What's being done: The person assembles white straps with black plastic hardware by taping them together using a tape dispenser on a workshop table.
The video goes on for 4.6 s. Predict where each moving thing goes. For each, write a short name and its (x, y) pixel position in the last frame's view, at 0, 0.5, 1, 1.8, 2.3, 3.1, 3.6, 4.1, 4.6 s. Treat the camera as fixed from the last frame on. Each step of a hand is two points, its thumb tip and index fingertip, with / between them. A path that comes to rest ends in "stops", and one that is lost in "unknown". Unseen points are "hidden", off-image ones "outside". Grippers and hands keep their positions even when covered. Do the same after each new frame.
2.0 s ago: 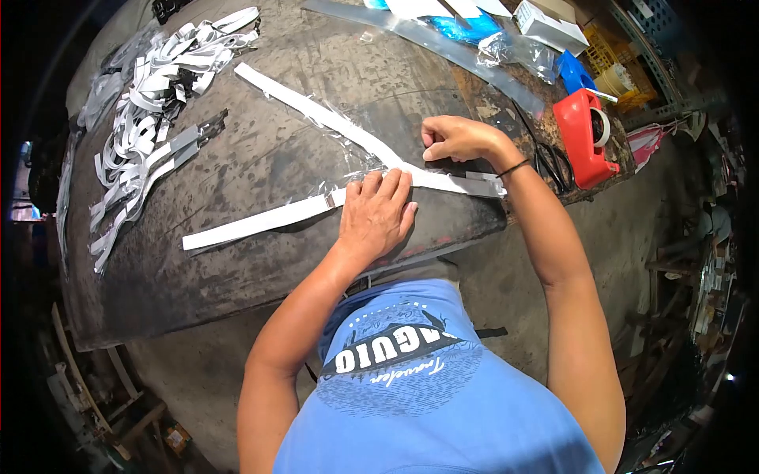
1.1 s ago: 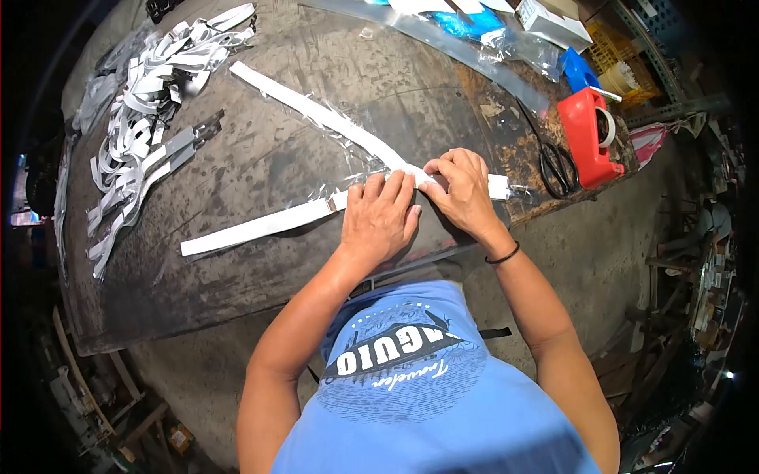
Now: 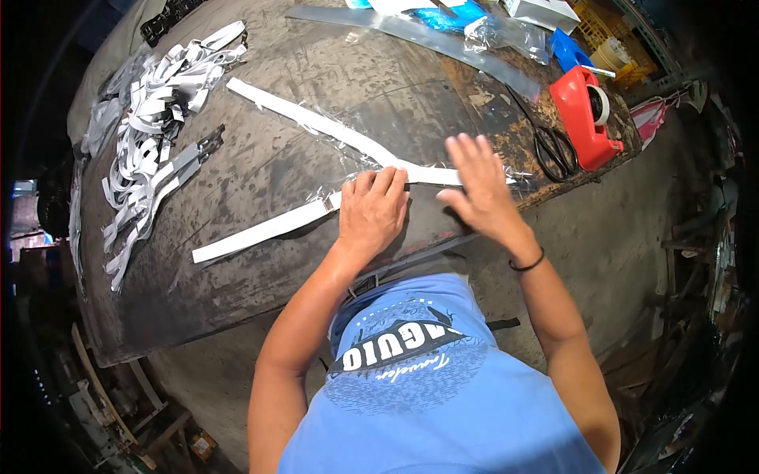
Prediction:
piece of clear tape: hidden hidden hidden (616, 150) (547, 161) (422, 200) (421, 173) (396, 161) (390, 166)
left hand: (403, 198)/(404, 170) (413, 186)/(402, 182) (408, 194)/(407, 171) (408, 193)/(405, 169) (404, 188)/(405, 166) (403, 212)/(402, 214) (391, 189)/(389, 171) (377, 184)/(387, 169) (376, 183)/(383, 167)
right hand: (442, 194)/(447, 149) (638, 149)/(640, 142) (612, 125)/(614, 132) (614, 152)/(620, 144) (552, 165)/(556, 123) (443, 199)/(439, 171) (447, 176)/(450, 172) (406, 156)/(412, 154) (398, 165)/(401, 161)

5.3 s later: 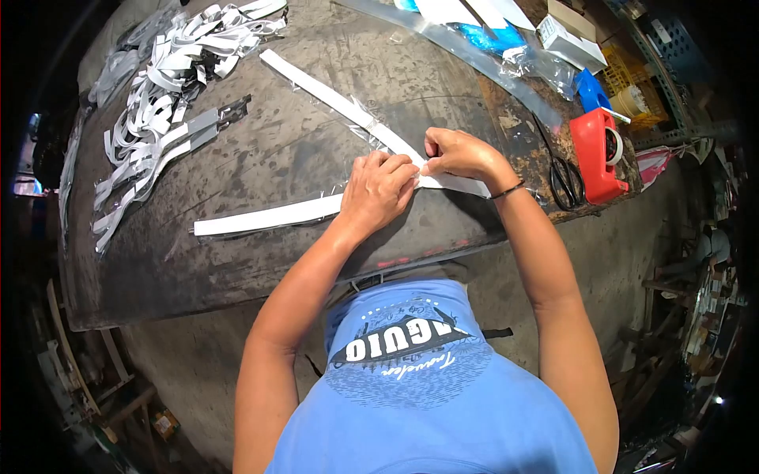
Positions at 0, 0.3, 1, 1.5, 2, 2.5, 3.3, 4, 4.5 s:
piece of clear tape: hidden hidden hidden hidden hidden hidden (624, 190) (602, 219) (411, 212)
left hand: (412, 183)/(415, 171) (409, 184)/(416, 171) (487, 160)/(480, 117) (251, 220)/(239, 195) (256, 236)/(236, 208) (336, 250)/(323, 221) (329, 249)/(309, 222) (317, 249)/(307, 226) (405, 225)/(412, 224)
right hand: (428, 169)/(437, 154) (427, 165)/(441, 154) (537, 170)/(540, 168) (492, 188)/(497, 178) (605, 180)/(605, 189) (620, 170)/(618, 175) (622, 193)/(628, 186) (594, 220)/(614, 207) (427, 208)/(408, 151)

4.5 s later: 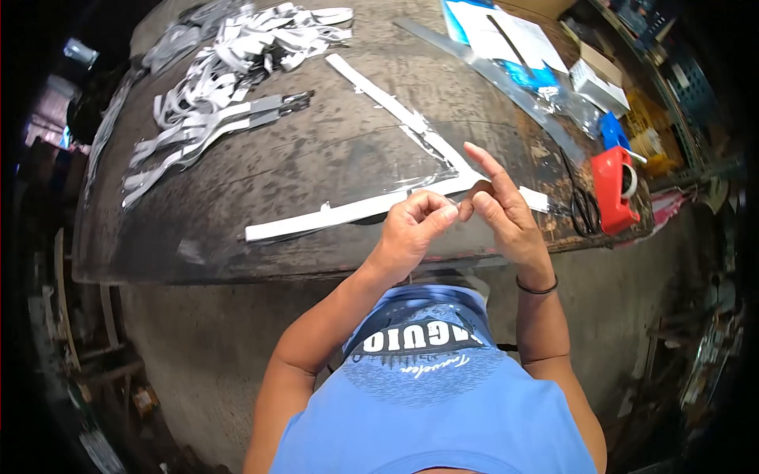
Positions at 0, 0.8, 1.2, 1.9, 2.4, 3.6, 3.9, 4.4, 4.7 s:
white Y-shaped suspender strap in clear plastic: (466, 179) (466, 179) (466, 181) (461, 184) (458, 185) (451, 188) (456, 186) (447, 188) (440, 189)
piece of clear tape: (460, 203) (347, 177) hidden hidden hidden hidden (302, 205) (298, 207) (296, 208)
left hand: (452, 215)/(457, 217) (284, 239)/(257, 215) (273, 261)/(245, 237) (198, 247)/(199, 247) (192, 256)/(195, 255) (261, 237)/(248, 219) (301, 248)/(262, 219) (322, 259)/(264, 219) (320, 267)/(276, 223)
right hand: (477, 196)/(465, 150) (353, 181)/(347, 164) (287, 255)/(257, 224) (288, 256)/(257, 220) (297, 246)/(259, 221) (299, 237)/(266, 195) (315, 217)/(300, 163) (324, 235)/(282, 214) (322, 234)/(283, 210)

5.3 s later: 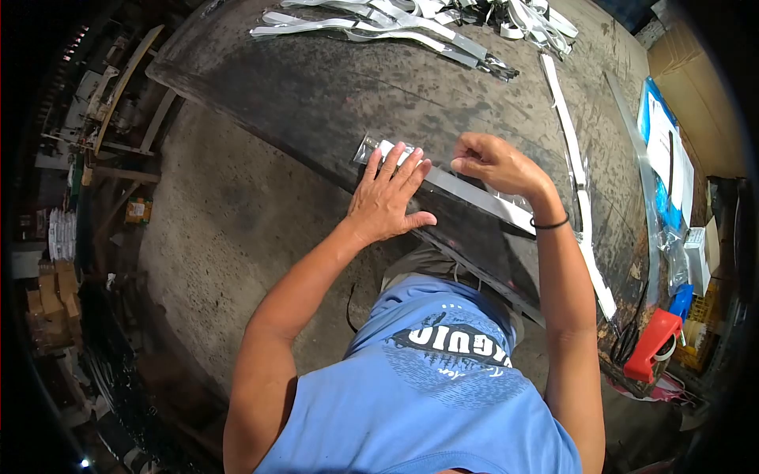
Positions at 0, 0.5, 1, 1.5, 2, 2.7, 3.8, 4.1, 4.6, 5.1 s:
piece of clear tape: (452, 161) (453, 161) (435, 163) (432, 164) (432, 173) hidden hidden hidden hidden hidden
right hand: (453, 163)/(460, 161) (456, 160)/(455, 162) (443, 170)/(451, 169) (439, 173)/(449, 172) (441, 177)/(452, 164) (432, 204)/(456, 142) (649, 354)/(647, 354) (657, 374)/(651, 374) (656, 378)/(660, 378) (646, 384)/(651, 383)

